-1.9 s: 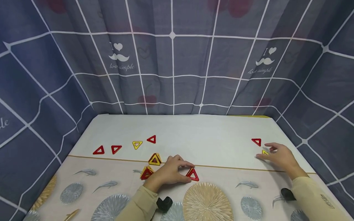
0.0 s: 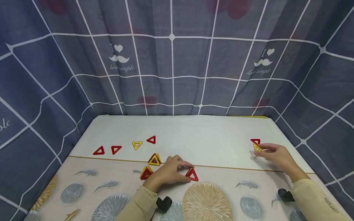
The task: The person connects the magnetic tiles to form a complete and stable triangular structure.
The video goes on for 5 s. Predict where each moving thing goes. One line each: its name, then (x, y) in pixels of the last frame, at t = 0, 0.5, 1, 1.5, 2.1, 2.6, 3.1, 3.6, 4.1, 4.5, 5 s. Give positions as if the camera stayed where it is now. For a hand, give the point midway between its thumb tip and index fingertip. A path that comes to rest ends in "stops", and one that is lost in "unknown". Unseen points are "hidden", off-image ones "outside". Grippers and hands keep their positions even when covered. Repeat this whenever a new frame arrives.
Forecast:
yellow triangular magnetic tile: (257, 148) (242, 150) (223, 158) (204, 166) (195, 171) (196, 171) (195, 171) (188, 168) stops
right hand: (258, 152) (243, 153) (223, 161) (204, 170) (194, 176) (196, 177) (199, 175) (199, 172) (205, 167) (225, 156) (256, 145)

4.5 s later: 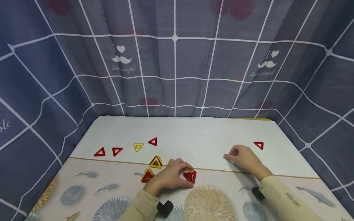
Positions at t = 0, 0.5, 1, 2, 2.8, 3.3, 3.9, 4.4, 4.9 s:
red triangular magnetic tile: (259, 145) (259, 145) (258, 144) (249, 149) (207, 169) (197, 173) (196, 174) hidden hidden
left hand: (193, 181) (193, 181) (193, 181) (192, 181) (193, 180) (193, 180) (192, 179) (184, 171) (152, 140)
right hand: (228, 159) (260, 148) (260, 145) (249, 152) (206, 172) (195, 179) (193, 180) (191, 179) (190, 180)

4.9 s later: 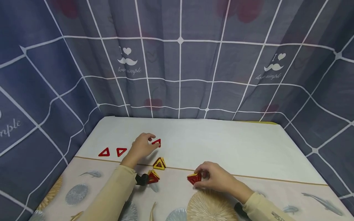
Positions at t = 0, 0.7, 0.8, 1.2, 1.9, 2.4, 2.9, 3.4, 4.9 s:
red and yellow magnetic tile assembly: (194, 179) (208, 173) (212, 171) (232, 164) (236, 162) stops
yellow triangular magnetic tile: (193, 175) (207, 169) (211, 168) hidden hidden hidden hidden hidden hidden
red triangular magnetic tile: (157, 143) (157, 143) (157, 143) (157, 143) (161, 136) (190, 151) (198, 175) stops
left hand: (155, 142) (155, 146) (155, 146) (156, 147) (159, 138) (187, 153) (196, 177) (197, 180) (140, 148)
right hand: (193, 183) (208, 176) (213, 174) (232, 166) (237, 164) (237, 164) (237, 165) (237, 162) (199, 177)

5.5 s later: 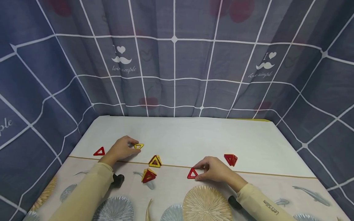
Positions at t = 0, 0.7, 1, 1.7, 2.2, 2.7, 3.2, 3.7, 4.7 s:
yellow triangular magnetic tile: (139, 146) (146, 143) (157, 142) (186, 167) (190, 170) (192, 170) (193, 171) stops
left hand: (137, 149) (144, 144) (155, 144) (185, 170) (189, 174) (190, 174) (190, 173) (189, 174) (136, 138)

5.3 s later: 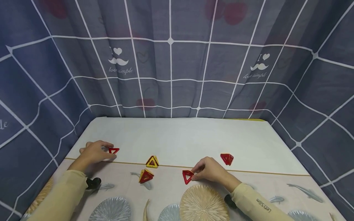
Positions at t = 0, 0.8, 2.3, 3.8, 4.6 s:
red triangular magnetic tile: (113, 151) (115, 151) (180, 171) (183, 179) (182, 178)
left hand: (110, 152) (112, 153) (181, 175) (181, 175) (136, 146)

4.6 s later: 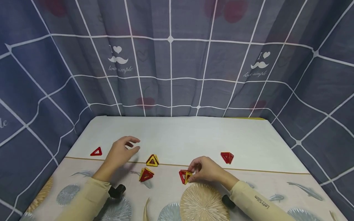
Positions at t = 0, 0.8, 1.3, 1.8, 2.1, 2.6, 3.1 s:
red triangular magnetic tile: (97, 152) (97, 150) (98, 149) (109, 144) (131, 141) (160, 155) (181, 175)
left hand: (136, 145) (93, 150) (94, 152) (108, 145) (129, 142) (161, 158) (182, 180)

